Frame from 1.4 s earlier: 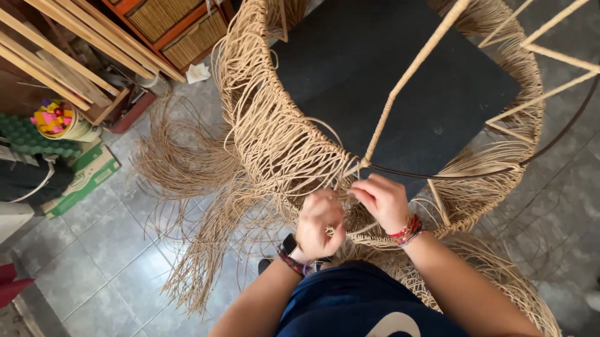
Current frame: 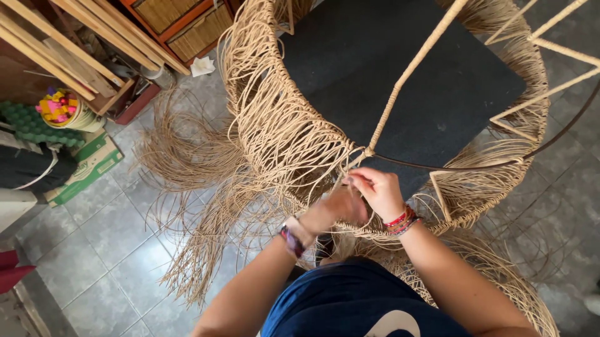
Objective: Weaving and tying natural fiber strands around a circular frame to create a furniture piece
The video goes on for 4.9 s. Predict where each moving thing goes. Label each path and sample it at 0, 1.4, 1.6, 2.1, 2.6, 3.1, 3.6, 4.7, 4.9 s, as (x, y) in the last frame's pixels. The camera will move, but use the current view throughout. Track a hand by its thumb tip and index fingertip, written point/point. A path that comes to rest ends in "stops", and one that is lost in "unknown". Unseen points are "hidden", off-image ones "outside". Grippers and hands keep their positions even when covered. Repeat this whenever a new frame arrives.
tan fiber strand: (339, 180) (334, 189) (343, 170) (335, 181) (337, 183) (335, 184) (347, 169) (340, 161) (337, 171)
left hand: (363, 214)/(364, 227) (342, 240)/(339, 240) (341, 239)/(335, 239) (329, 223)/(328, 231) (340, 231)/(334, 246) (337, 209)/(334, 218) (351, 181)/(339, 187) (356, 97)/(348, 104) (346, 137)/(345, 136)
right hand: (352, 177)/(348, 174) (344, 179)/(339, 173) (346, 177)/(341, 171) (352, 178)/(348, 174) (349, 175)/(340, 172) (348, 177)/(341, 173) (350, 177)/(339, 179) (360, 191)/(350, 198) (350, 199)/(342, 202)

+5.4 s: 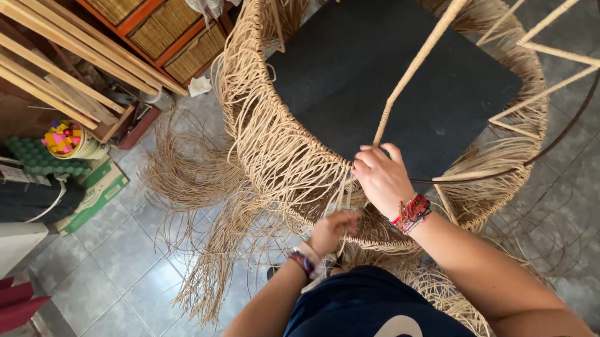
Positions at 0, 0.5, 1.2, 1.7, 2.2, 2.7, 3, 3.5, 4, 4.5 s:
tan fiber strand: (343, 195) (276, 168) hidden hidden hidden hidden hidden hidden hidden hidden
left hand: (345, 222)/(358, 218) (245, 189)/(240, 183) (350, 291)/(355, 290) outside outside outside outside outside outside outside
right hand: (354, 173)/(357, 167) (343, 167)/(349, 163) (372, 328)/(382, 307) outside outside outside outside outside outside outside

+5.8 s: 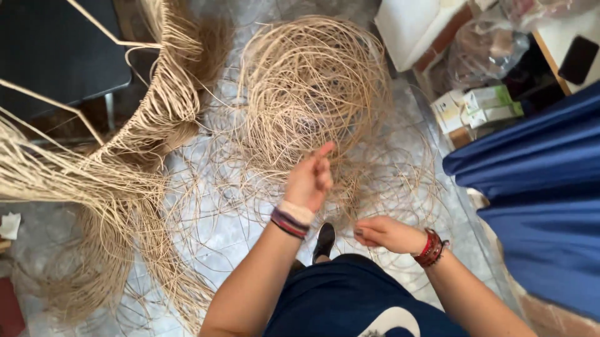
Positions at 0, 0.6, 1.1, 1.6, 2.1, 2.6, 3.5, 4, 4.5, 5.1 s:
tan fiber strand: (343, 201) (346, 197) (342, 191) (347, 184) (353, 180) (372, 157) (339, 167) (326, 190) (327, 195) (305, 170)
left hand: (320, 157)/(337, 152) (321, 154)/(337, 157) (313, 156)/(331, 146) (318, 162)/(336, 152) (332, 181)/(348, 173) (340, 183)/(350, 175) (302, 163)/(316, 156) (296, 154)/(309, 144) (289, 147)/(302, 146) (217, 158)/(223, 157)
right hand: (358, 230)/(350, 235) (366, 213)/(350, 217) (361, 203)/(362, 219) (360, 195)/(359, 209) (362, 185)/(358, 200) (364, 175)/(357, 187) (361, 190)/(355, 200) (361, 219)/(363, 226) (366, 220)/(370, 226) (392, 169)/(386, 171)

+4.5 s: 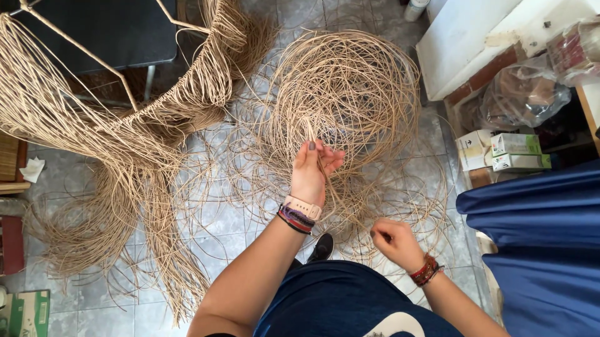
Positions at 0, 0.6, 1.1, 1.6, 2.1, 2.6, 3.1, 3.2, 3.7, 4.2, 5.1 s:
tan fiber strand: (337, 198) (322, 169) (323, 179) (222, 161) (155, 158) (87, 148) (56, 120) (58, 109) (49, 65) (19, 63) (50, 42)
left hand: (310, 144)/(324, 146) (241, 140)/(247, 140) (304, 209)/(261, 151) (217, 211)/(208, 157) (114, 180)/(118, 184) (53, 182)/(55, 180) (41, 153)/(45, 164) (43, 139)/(43, 133) (46, 76)/(34, 80) outside outside
right hand: (370, 232)/(373, 239) (406, 187)/(400, 187) (350, 179)/(360, 182) (270, 164)/(278, 169) (242, 134)/(253, 141) (149, 120)/(161, 124) (83, 74)/(100, 80) (74, 77)/(88, 83) (63, 44)/(72, 53) (73, 14)/(77, 26) (58, 4)/(59, 13)

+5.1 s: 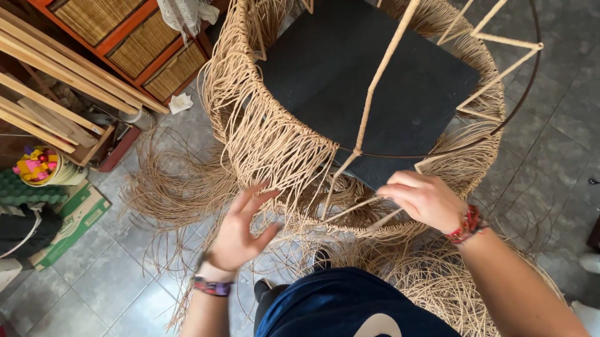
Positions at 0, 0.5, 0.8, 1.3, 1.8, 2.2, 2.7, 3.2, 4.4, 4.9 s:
tan fiber strand: (352, 208) (340, 149) (342, 156) (349, 165) (344, 163) (336, 181) (332, 181) (335, 183) (337, 180) (330, 186)
left hand: (276, 223)/(280, 193) (335, 177)/(338, 152) (342, 176)/(342, 188) (345, 159)/(347, 156) (345, 187)/(343, 188) (335, 205)/(345, 196) (344, 206)/(345, 220) (353, 208)/(355, 217) (345, 208)/(347, 225) (342, 224)/(342, 230)
right hand: (392, 193)/(384, 196) (347, 133)/(348, 137) (347, 168)/(351, 136) (354, 178)/(355, 176) (351, 176)/(347, 177) (340, 175)/(345, 178) (342, 175)/(336, 177) stops

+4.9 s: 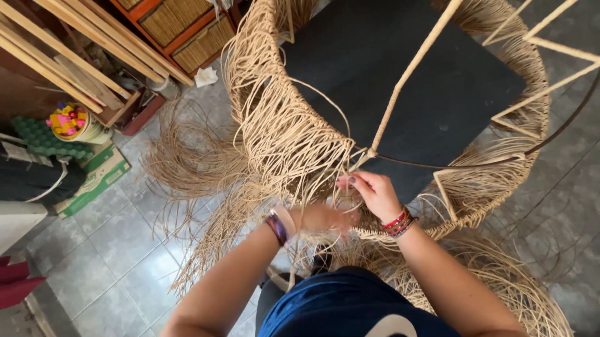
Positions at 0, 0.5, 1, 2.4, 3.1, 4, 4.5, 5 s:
tan fiber strand: (337, 187) (336, 192) (345, 175) (350, 168) (334, 182) hidden hidden hidden
left hand: (345, 227)/(344, 234) (349, 211)/(345, 225) (351, 201)/(345, 180) (350, 117)/(354, 116) (312, 221)/(326, 204) outside outside outside
right hand: (350, 178)/(342, 179) (344, 179)/(337, 178) (345, 179)/(338, 185) (359, 201)/(348, 202) (354, 152)/(356, 151) outside outside outside

